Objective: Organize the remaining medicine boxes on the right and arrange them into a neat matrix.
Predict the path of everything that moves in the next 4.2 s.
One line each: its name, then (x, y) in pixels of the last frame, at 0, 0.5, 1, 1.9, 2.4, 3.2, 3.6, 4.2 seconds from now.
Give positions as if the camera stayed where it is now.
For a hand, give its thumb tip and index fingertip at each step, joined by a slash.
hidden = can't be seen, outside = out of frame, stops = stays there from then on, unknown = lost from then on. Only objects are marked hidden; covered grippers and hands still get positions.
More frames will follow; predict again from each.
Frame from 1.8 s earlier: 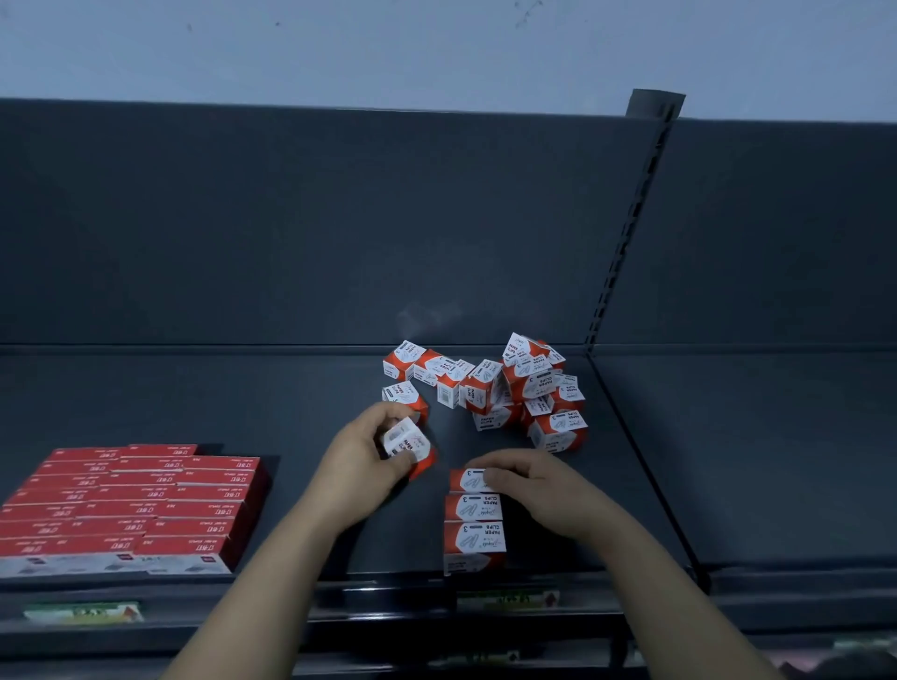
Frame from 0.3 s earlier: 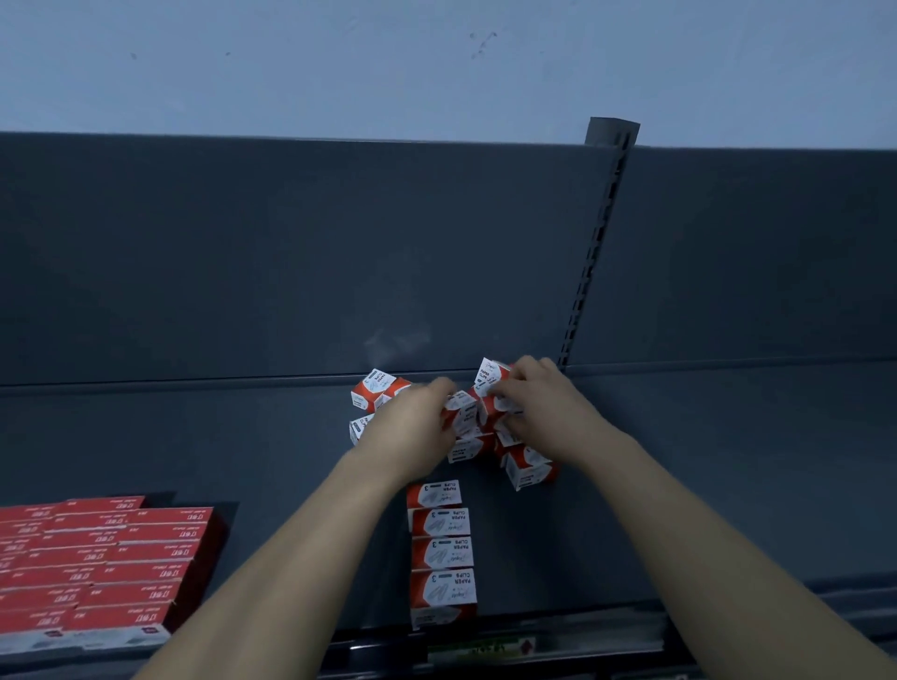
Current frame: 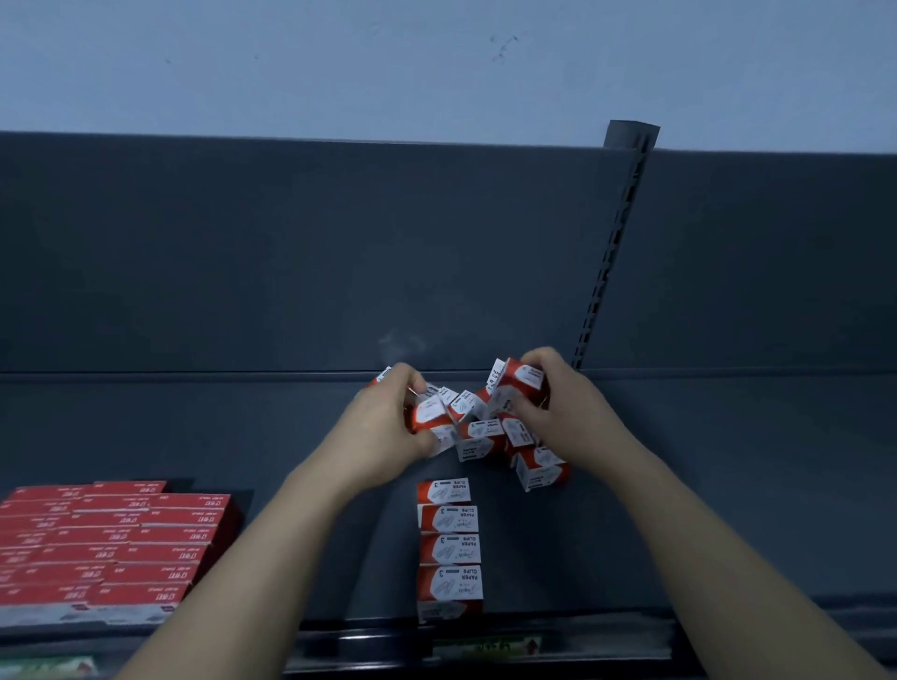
small red and white box: (430, 416) (454, 461) (449, 472) (463, 470) stops
small red and white box: (520, 381) (495, 438) (468, 428) (520, 558) (518, 589) stops
small red and white box: (540, 467) (540, 467) (540, 467) (540, 467) (540, 467) (527, 476) (517, 493) (512, 550)
left hand: (438, 435)/(427, 398) (447, 455)/(473, 437) (433, 465)/(428, 464) (462, 490)/(456, 468) (462, 480)/(450, 445) (465, 462)/(458, 436) (467, 471)/(456, 445) (466, 474)/(453, 446)
right hand: (503, 392)/(511, 369) (509, 431)/(492, 409) (477, 433)/(469, 404) (533, 566)/(514, 534) (521, 547)/(520, 517) (543, 484)/(547, 477) (520, 499)/(505, 470) (508, 554)/(502, 541)

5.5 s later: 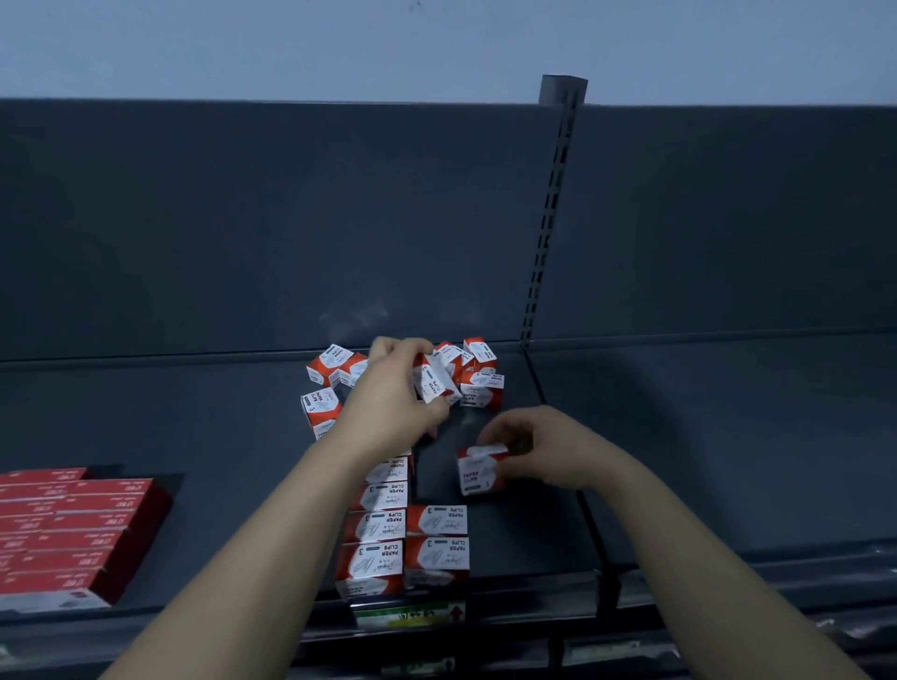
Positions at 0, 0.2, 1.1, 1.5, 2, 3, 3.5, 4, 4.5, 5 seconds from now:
small red and white box: (481, 470) (444, 483) (438, 494) stops
small red and white box: (436, 379) (411, 384) (482, 415) (471, 429) (436, 468) stops
small red and white box: (414, 418) (414, 418) (414, 418) (414, 418) (414, 418) (444, 424) (438, 446) stops
small red and white box: (321, 409) (321, 409) (321, 409) (321, 409) (321, 409) (341, 392) (370, 398) (491, 403) (509, 409) (518, 487)
small red and white box: hidden hidden (441, 367) (441, 367) (441, 367) (441, 367) (441, 367) (441, 367) (489, 382) (489, 440)
left hand: (445, 401)/(434, 345) (424, 417)/(406, 362) (396, 435)/(398, 427) (396, 440)/(388, 457) (399, 439)/(392, 443) (360, 405)/(341, 372) (404, 420)/(368, 389) (424, 380)/(412, 337) (480, 392)/(478, 368) (464, 425)/(465, 400)
right hand: (487, 469)/(478, 446) (451, 485)/(444, 467) (473, 399)/(464, 393) (458, 426)/(458, 412) (431, 455)/(425, 455) (449, 421)/(446, 411) (437, 420)/(432, 406) (500, 403)/(498, 386) (519, 421)/(514, 393) (531, 457)/(528, 437)

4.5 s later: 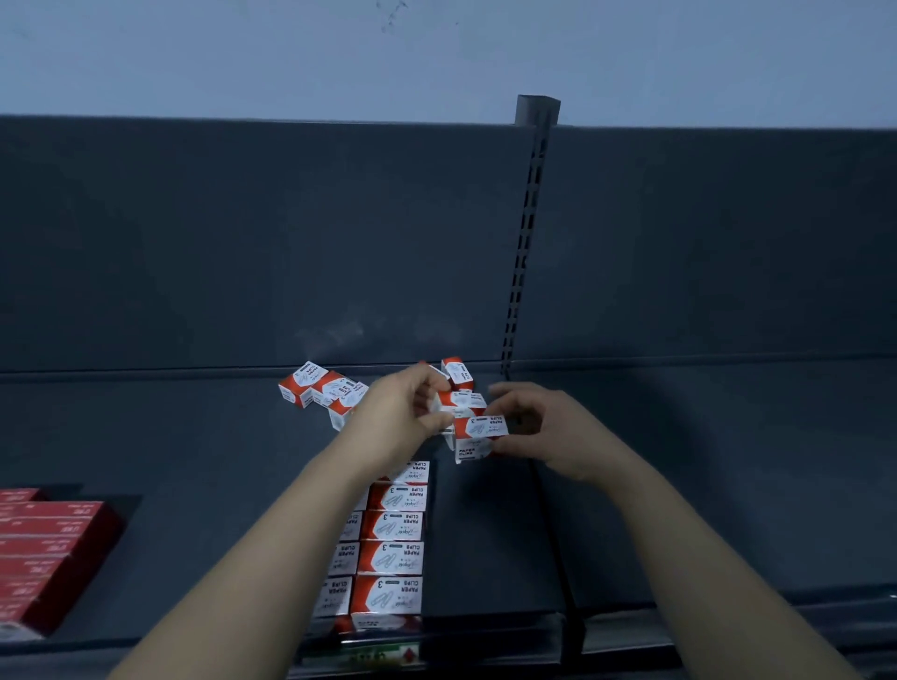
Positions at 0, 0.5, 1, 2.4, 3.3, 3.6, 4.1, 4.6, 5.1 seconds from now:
small red and white box: (478, 435) (486, 518) (490, 515) (457, 599) stops
small red and white box: (458, 405) (456, 466) (457, 467) (453, 559) stops
small red and white box: (465, 408) (465, 408) (465, 408) (465, 408) (467, 422) (470, 459) (454, 519) stops
small red and white box: (373, 407) (373, 407) (373, 407) (373, 407) (374, 409) (385, 400) (393, 409) (456, 435) (451, 488)
left hand: (449, 415)/(447, 391) (430, 450)/(433, 424) (443, 470)/(471, 435) (404, 497)/(398, 453) (352, 410)/(349, 415) (383, 400)/(367, 416) (396, 420)/(386, 391) (422, 434)/(434, 404) (398, 460)/(392, 462)
right hand: (485, 448)/(483, 418) (498, 486)/(496, 464) (491, 525)/(483, 499) (447, 627)/(430, 540) (475, 417)/(456, 396) (467, 462)/(460, 438) (452, 523)/(444, 511) (464, 436)/(457, 426) (464, 494)/(453, 479)

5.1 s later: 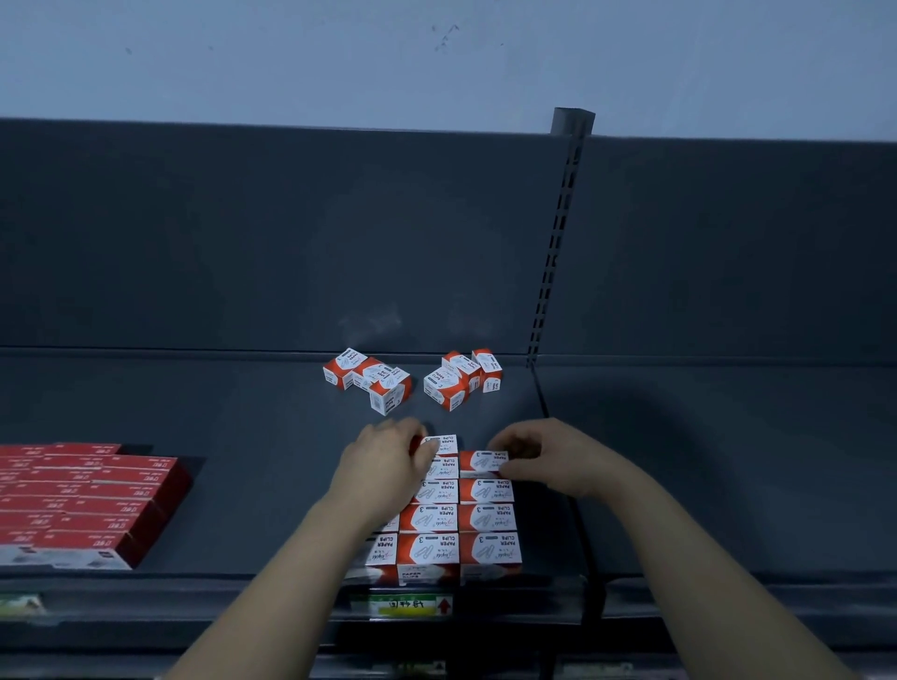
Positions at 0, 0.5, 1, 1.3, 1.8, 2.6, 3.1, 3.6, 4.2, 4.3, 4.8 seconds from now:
small red and white box: (486, 369) (486, 369) (486, 369) (490, 362) (511, 405) (482, 447) stops
small red and white box: (446, 387) (446, 387) (446, 387) (451, 385) (465, 392) (488, 415) (543, 525) (550, 553) stops
small red and white box: (462, 369) (462, 369) (462, 369) (462, 369) (462, 369) (462, 369) (462, 369) (462, 369) (462, 369) (462, 369) (482, 381)
small red and white box: (391, 390) (391, 390) (391, 390) (391, 390) (391, 390) (391, 390) (391, 390) (391, 390) (391, 390) (396, 384) (420, 394)
left hand: (436, 435)/(428, 439) (438, 434)/(428, 443) (435, 376)/(426, 375) (461, 381)/(443, 364) (470, 396)/(465, 362) (485, 417)/(476, 407) (483, 460)/(476, 427) (480, 451)/(472, 430) (399, 391)/(389, 396) (397, 383)/(382, 394) (412, 385)/(409, 377)
right hand: (496, 468)/(485, 455) (493, 463)/(483, 455) (501, 375)/(495, 353) (486, 370)/(486, 361) (509, 401)/(514, 393) (491, 425)/(482, 395) (543, 548)/(541, 514) (539, 532)/(540, 505) (493, 387)/(498, 366) (480, 377)/(485, 378) (496, 388)/(492, 380)

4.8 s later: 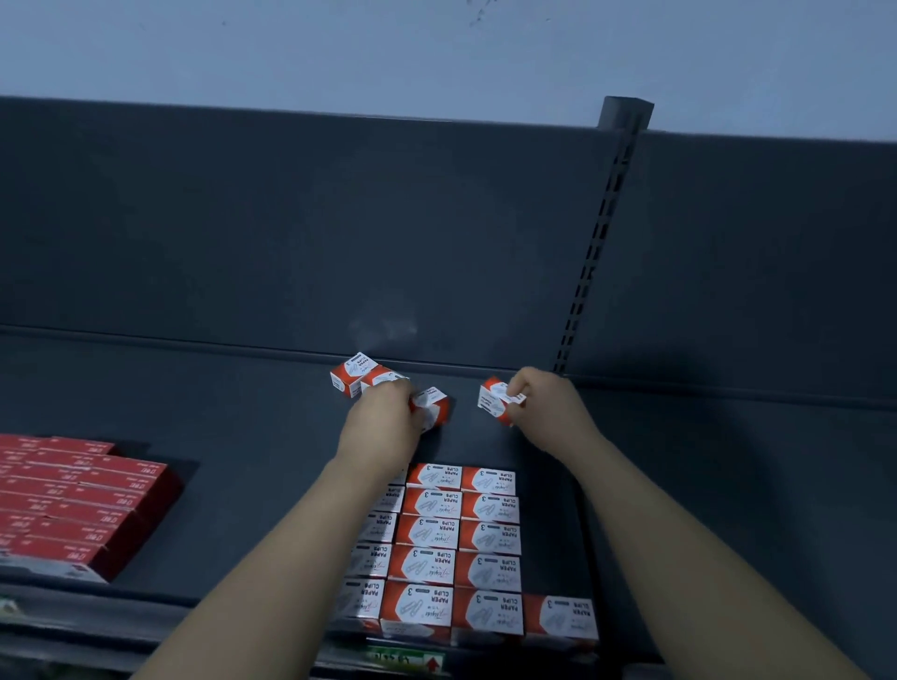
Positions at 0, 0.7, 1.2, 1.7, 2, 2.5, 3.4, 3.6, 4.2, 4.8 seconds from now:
small red and white box: (499, 400) (559, 565) (558, 578) stops
small red and white box: (430, 408) (504, 438) (560, 483) (550, 541) stops
small red and white box: (383, 380) (383, 380) (383, 380) (383, 380) (383, 380) (385, 384) (536, 411) (561, 459) (548, 516) (549, 518)
small red and white box: (353, 373) (353, 373) (353, 373) (353, 373) (353, 373) (356, 368) (424, 374) (449, 388) (482, 424) (555, 476)
left hand: (420, 402)/(418, 392) (497, 441)/(498, 417) (528, 473)/(522, 426) (503, 485)/(496, 449) (437, 435)/(429, 411) (352, 380)/(339, 380) (410, 382)/(422, 348) (449, 395)/(433, 341) (484, 433)/(475, 369) (505, 473)/(502, 461)
right hand: (513, 411)/(510, 402) (576, 590)/(555, 554) (569, 491)/(561, 474) (550, 545)/(547, 530) (512, 443)/(518, 402) (391, 397)/(410, 381) (536, 405)/(520, 378) (552, 461)/(544, 410) (539, 509)/(532, 486) (561, 484)/(547, 460)

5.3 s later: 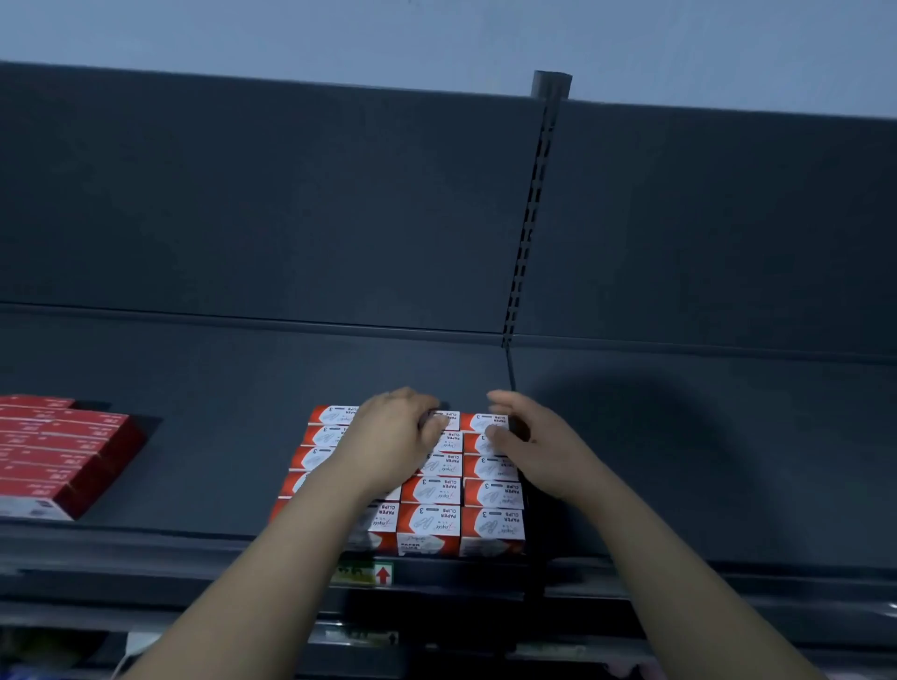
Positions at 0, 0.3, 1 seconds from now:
small red and white box: hidden (390, 416) (346, 412)
small red and white box: (429, 526) (430, 524) (374, 520)
small red and white box: (432, 491) (433, 489) (387, 482)
small red and white box: (440, 465) (436, 463) (386, 455)
small red and white box: (447, 442) (437, 440) (387, 434)
small red and white box: (447, 421) (437, 419) (390, 413)
small red and white box: (493, 529) (492, 528) (435, 521)
small red and white box: (493, 494) (486, 492) (427, 485)
small red and white box: (491, 467) (476, 467) (422, 463)
small red and white box: (482, 443) (486, 445) (430, 442)
small red and white box: (485, 422) (481, 425) (426, 425)
left hand: (445, 407)/(441, 398) (379, 432)/(361, 389) (373, 458)/(355, 404)
right hand: (488, 427)/(485, 395) (484, 445)/(501, 405) (448, 451)/(477, 417)

